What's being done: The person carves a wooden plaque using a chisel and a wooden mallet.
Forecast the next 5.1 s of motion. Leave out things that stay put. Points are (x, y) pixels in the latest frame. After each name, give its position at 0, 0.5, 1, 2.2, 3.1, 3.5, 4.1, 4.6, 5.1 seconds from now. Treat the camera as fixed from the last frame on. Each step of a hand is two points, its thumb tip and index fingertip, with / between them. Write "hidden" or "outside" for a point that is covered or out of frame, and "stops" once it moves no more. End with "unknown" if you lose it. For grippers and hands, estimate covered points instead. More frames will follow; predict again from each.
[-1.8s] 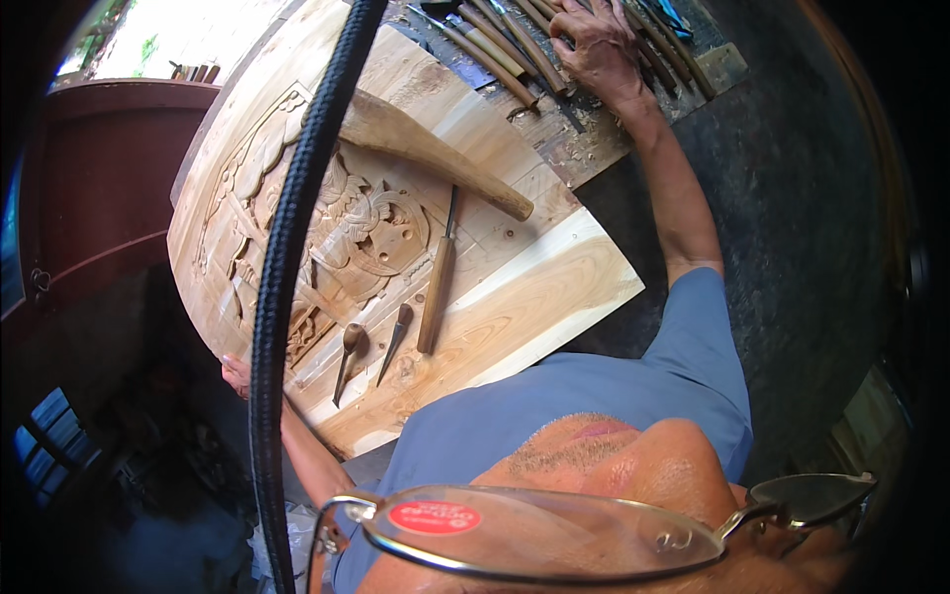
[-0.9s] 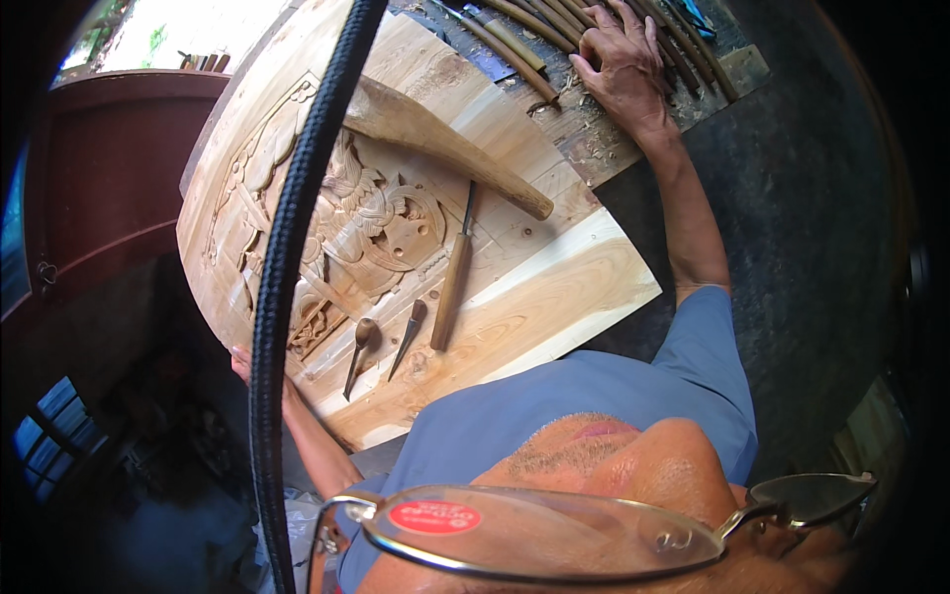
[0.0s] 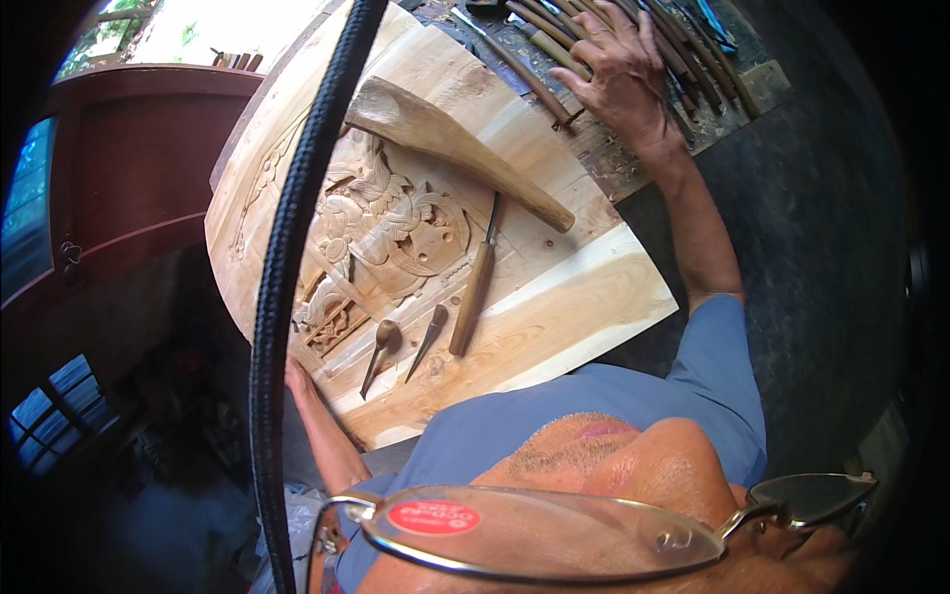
right hand: (569, 72)/(577, 52) (501, 67)/(493, 42) (476, 65)/(460, 87) (727, 80)/(736, 72) (693, 64)/(702, 62) (710, 68)/(717, 58) (687, 47)/(705, 48) (662, 45)/(661, 40) (635, 63)/(645, 52)

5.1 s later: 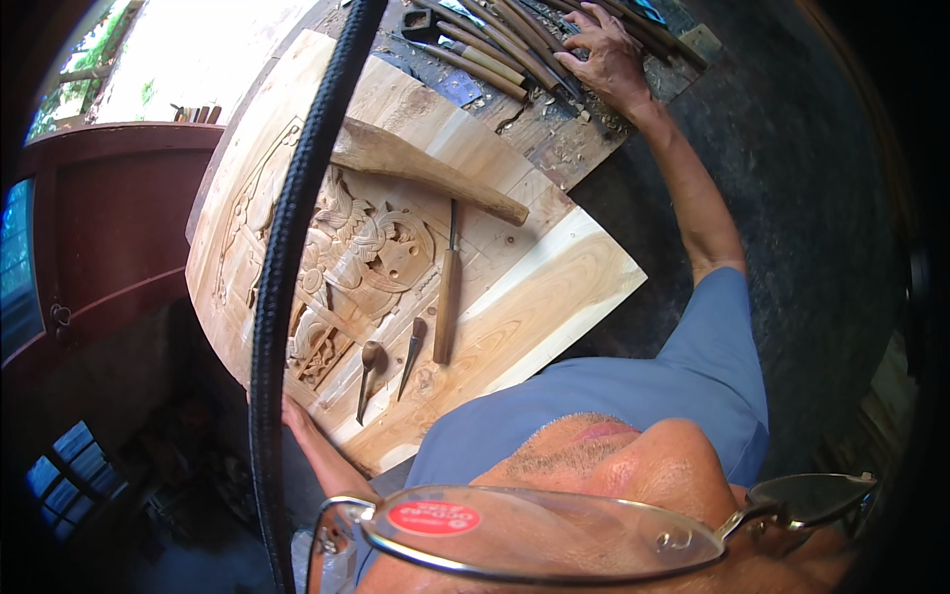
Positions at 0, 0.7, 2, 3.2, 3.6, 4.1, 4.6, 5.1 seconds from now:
right hand: (565, 58)/(572, 45) (550, 72)/(566, 68) (549, 79)/(567, 68) (551, 76)/(557, 69) (602, 58)/(606, 53) (594, 80)/(601, 75) (582, 91)/(592, 86) (604, 111)/(611, 104)

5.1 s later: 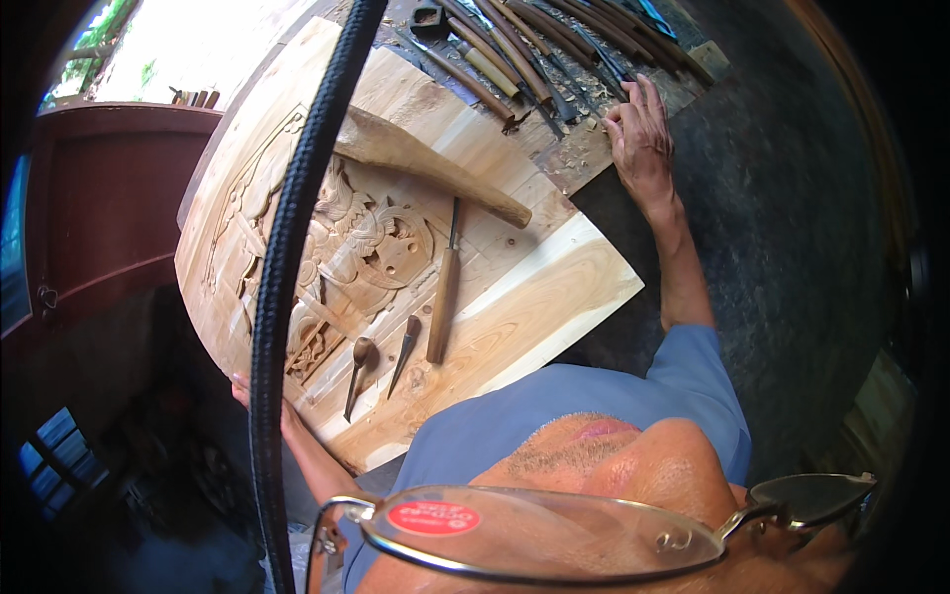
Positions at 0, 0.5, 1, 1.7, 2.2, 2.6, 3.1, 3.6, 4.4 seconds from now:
left hand: (236, 374)/(237, 377) (236, 374)/(238, 375) (235, 374)/(237, 374) (236, 372)/(237, 376) (235, 372)/(235, 375) (236, 372)/(237, 374) (236, 369)/(235, 374) (238, 367)/(231, 376) (377, 305)/(365, 299)
right hand: (610, 118)/(617, 112) (607, 140)/(617, 135) (573, 154)/(585, 151) (641, 53)/(648, 35) (625, 59)/(619, 46) (671, 57)/(675, 53) (677, 63)/(685, 56) (588, 63)/(582, 63) (371, 303)/(357, 293)

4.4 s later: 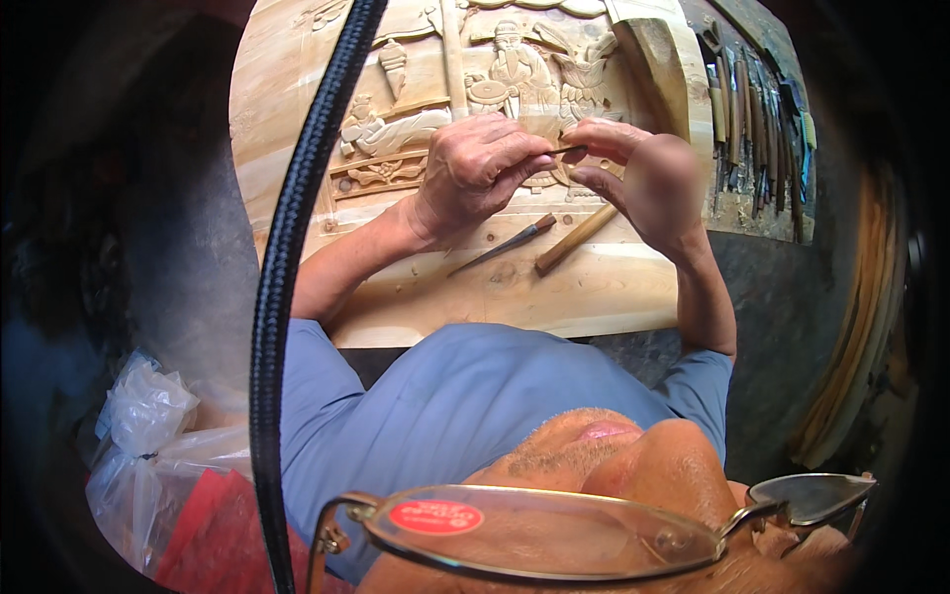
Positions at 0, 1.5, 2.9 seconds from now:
wooden mallet: (656, 82) hidden (719, 225)
small thin chisel: (563, 150) (522, 112) (463, 96)
left hand: (547, 166)/(544, 151) (514, 128)/(519, 108) (471, 110)/(472, 104)
right hand: (576, 159)/(576, 139) (535, 97)/(529, 81) (759, 217)/(726, 161)

